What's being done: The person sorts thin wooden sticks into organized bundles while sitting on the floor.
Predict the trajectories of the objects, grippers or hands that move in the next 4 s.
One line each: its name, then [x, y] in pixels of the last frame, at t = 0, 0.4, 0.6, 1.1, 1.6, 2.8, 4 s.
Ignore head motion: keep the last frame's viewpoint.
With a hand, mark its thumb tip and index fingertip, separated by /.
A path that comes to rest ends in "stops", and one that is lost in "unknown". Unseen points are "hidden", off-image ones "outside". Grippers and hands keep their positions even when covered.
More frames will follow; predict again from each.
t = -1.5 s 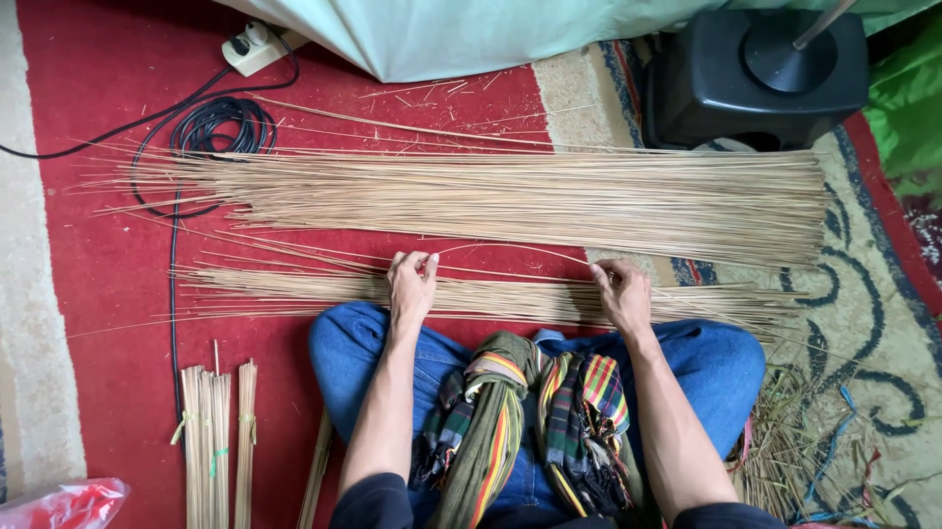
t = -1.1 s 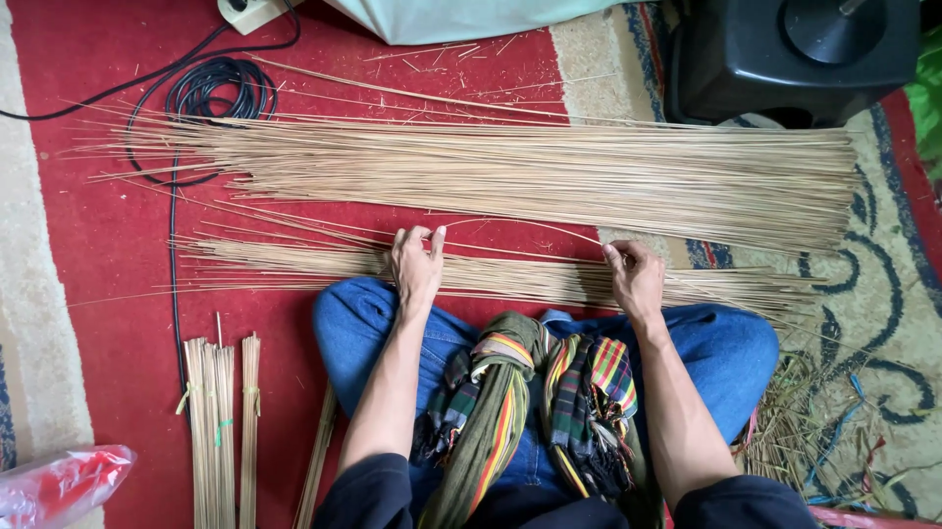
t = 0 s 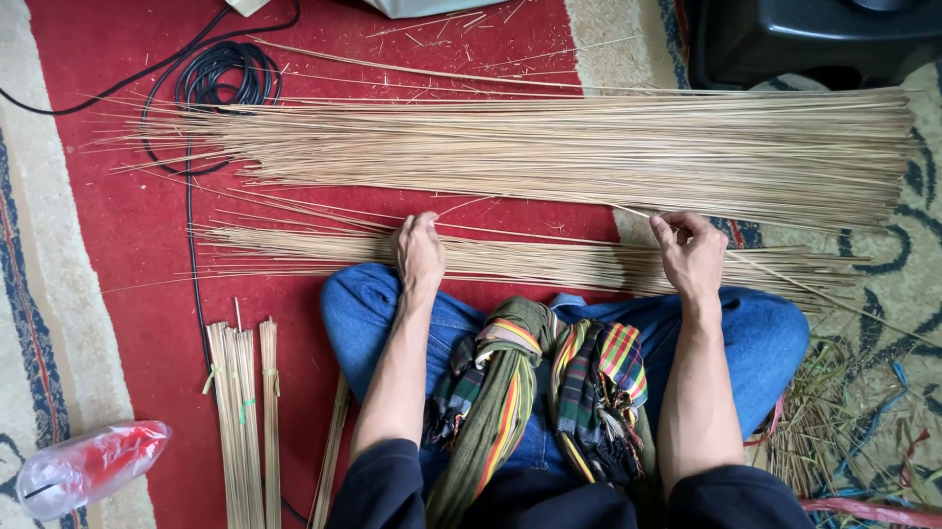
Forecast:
thin wooden stick: [537, 194] [540, 237] [540, 240] [552, 251] [552, 246] [537, 241] hidden
left hand: [428, 226]/[437, 219] [498, 246]/[507, 233] [478, 250]/[500, 240] [450, 242]/[447, 247] [530, 255]/[525, 258] [490, 248]/[488, 237] [519, 227]/[519, 217]
right hand: [654, 220]/[660, 223] [587, 249]/[588, 246] [597, 252]/[597, 251] [671, 260]/[674, 256] [593, 264]/[591, 257] [601, 257]/[606, 250] [605, 237]/[607, 235]

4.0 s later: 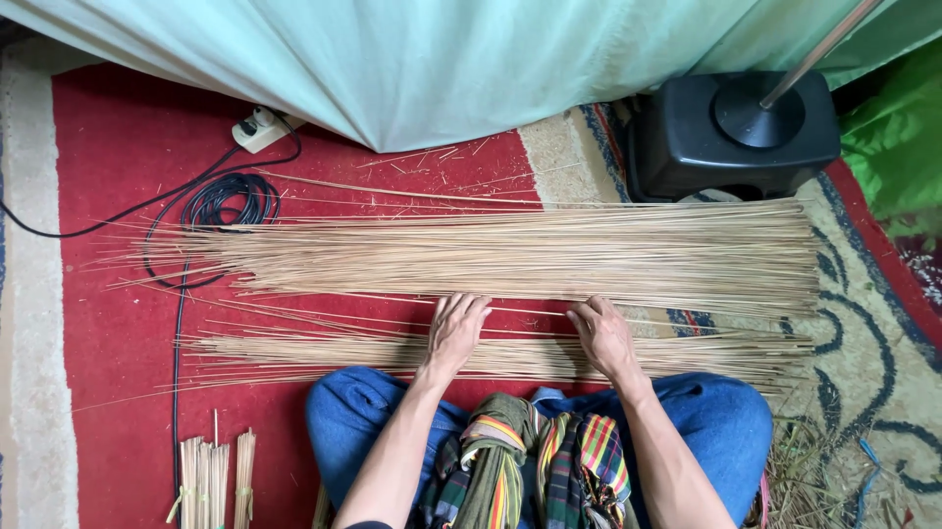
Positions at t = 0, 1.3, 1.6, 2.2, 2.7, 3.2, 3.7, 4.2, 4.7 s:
thin wooden stick: [523, 310] [509, 325] [506, 324] [504, 322] hidden hidden hidden hidden hidden
left hand: [489, 309]/[489, 301] [476, 342]/[476, 323] [470, 334]/[470, 333] [464, 335]/[458, 326] [480, 320]/[480, 290] [483, 316]/[481, 287] [453, 299]/[458, 293] [447, 313]/[449, 312] [450, 313]/[453, 316]
right hand: [567, 315]/[569, 313] [549, 334]/[553, 339] [551, 338]/[555, 338] [548, 334]/[551, 328] [569, 300]/[567, 287] [572, 289]/[572, 288] [597, 306]/[598, 301] [604, 322]/[604, 319] [593, 314]/[599, 316]

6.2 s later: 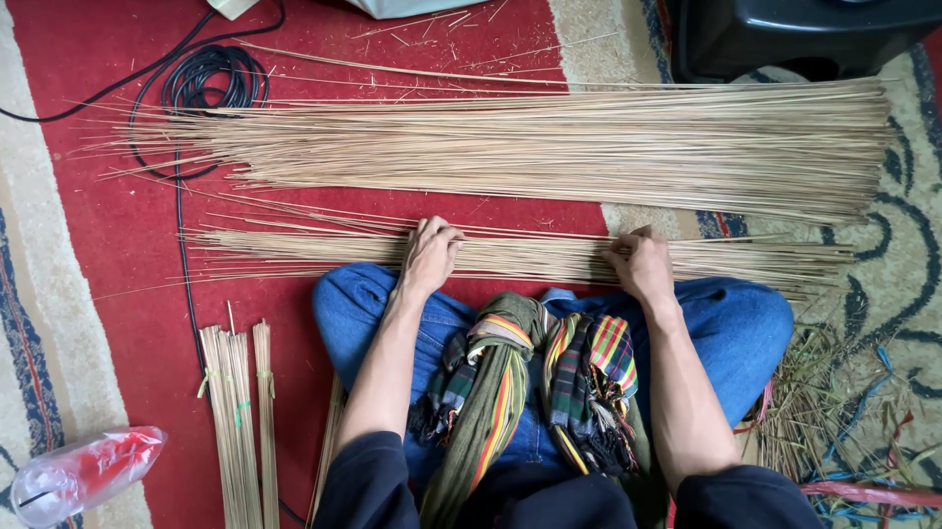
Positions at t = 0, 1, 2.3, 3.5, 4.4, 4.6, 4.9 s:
thin wooden stick: hidden [541, 205] [533, 235] [528, 208] [529, 228] stops
left hand: [458, 244]/[461, 240] [499, 222]/[502, 202] [472, 238]/[474, 235] [421, 236]/[435, 218] [456, 234]/[464, 219] [453, 235]/[469, 223] [449, 241]/[467, 232]
right hand: [606, 257]/[611, 251] [602, 212]/[604, 210] [612, 244]/[611, 244] [631, 227]/[636, 227] [591, 234]/[596, 230] [582, 240]/[585, 234] [585, 245]/[583, 237]

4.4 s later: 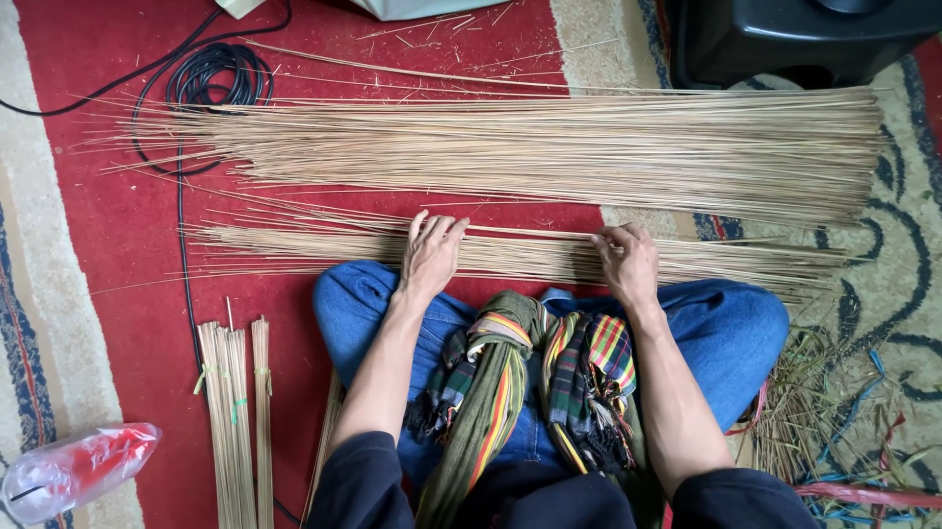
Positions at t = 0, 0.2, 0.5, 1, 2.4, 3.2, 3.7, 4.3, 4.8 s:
thin wooden stick: hidden hidden hidden hidden [548, 205] [559, 221] [552, 224] [550, 236] [547, 239]
left hand: [457, 235]/[466, 221] [454, 237]/[471, 225] [450, 242]/[469, 233] [455, 237]/[464, 226] [479, 206]/[486, 200] [453, 236]/[471, 222] [433, 237]/[445, 223] [455, 243]/[476, 229] [448, 246]/[466, 236]
right hand: [592, 238]/[597, 234] [583, 244]/[586, 238] [585, 249]/[584, 241] [585, 242]/[593, 234] [615, 212]/[613, 208] [651, 225]/[655, 221] [670, 239]/[671, 239] [650, 242]/[640, 240] [637, 256]/[629, 255]

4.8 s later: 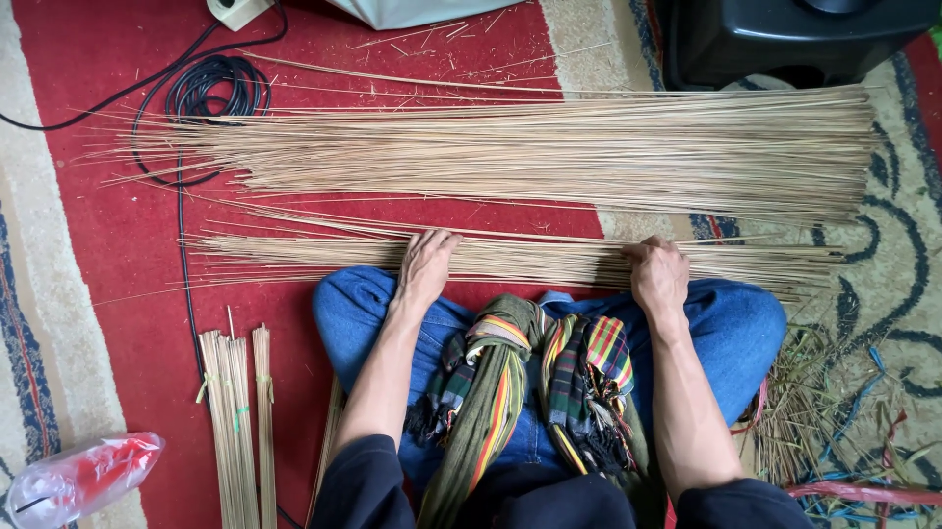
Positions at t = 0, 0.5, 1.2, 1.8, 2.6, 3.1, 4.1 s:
thin wooden stick: hidden hidden hidden hidden hidden [542, 210] [532, 232]
left hand: [443, 249]/[461, 238] [461, 243]/[467, 228] [472, 227]/[476, 203] [462, 216]/[466, 216] [457, 205]/[464, 189] [457, 216]/[463, 203] [450, 238]/[457, 233]
right hand: [630, 254]/[622, 253] [617, 235]/[618, 230] [611, 208]/[610, 207] [605, 210]/[614, 208] [608, 214]/[616, 195] [625, 212]/[635, 204] [596, 232]/[603, 235]

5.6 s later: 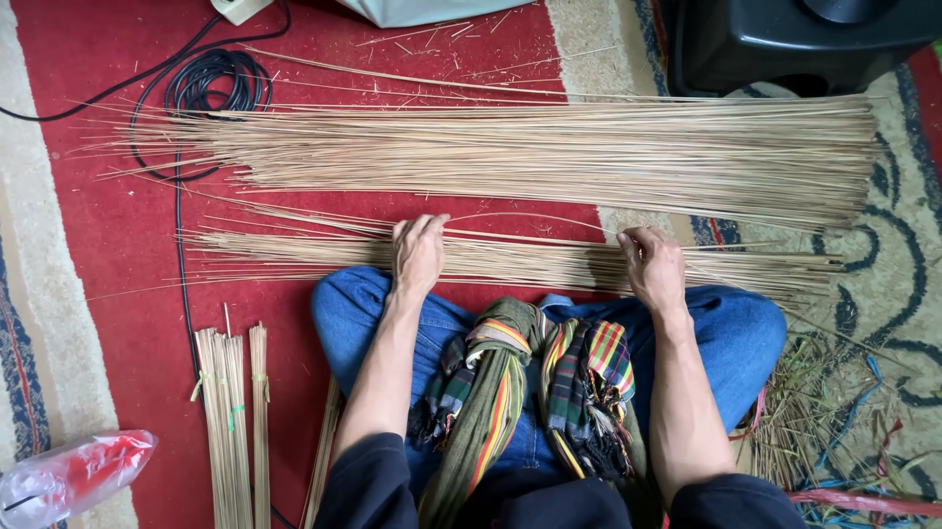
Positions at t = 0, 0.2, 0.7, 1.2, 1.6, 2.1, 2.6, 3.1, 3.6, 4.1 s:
thin wooden stick: [530, 215] [532, 232] [531, 238] [532, 239] [530, 231] [529, 218] [532, 239] [529, 243] [529, 243] [523, 237]
left hand: [438, 230]/[450, 217] [468, 236]/[476, 224] [466, 237]/[473, 226] [447, 240]/[460, 236] [446, 234]/[459, 230] [427, 220]/[439, 218] [467, 238]/[475, 237] [484, 248]/[480, 235] [479, 249]/[481, 249] [463, 232]/[469, 234]
right hand: [618, 235]/[621, 238] [597, 244]/[599, 244] [588, 251]/[590, 249] [619, 247]/[621, 245] [615, 246]/[615, 246] [624, 244]/[624, 242] [593, 250]/[593, 247] [577, 256]/[576, 251] [586, 263]/[582, 260] [571, 246]/[568, 247]

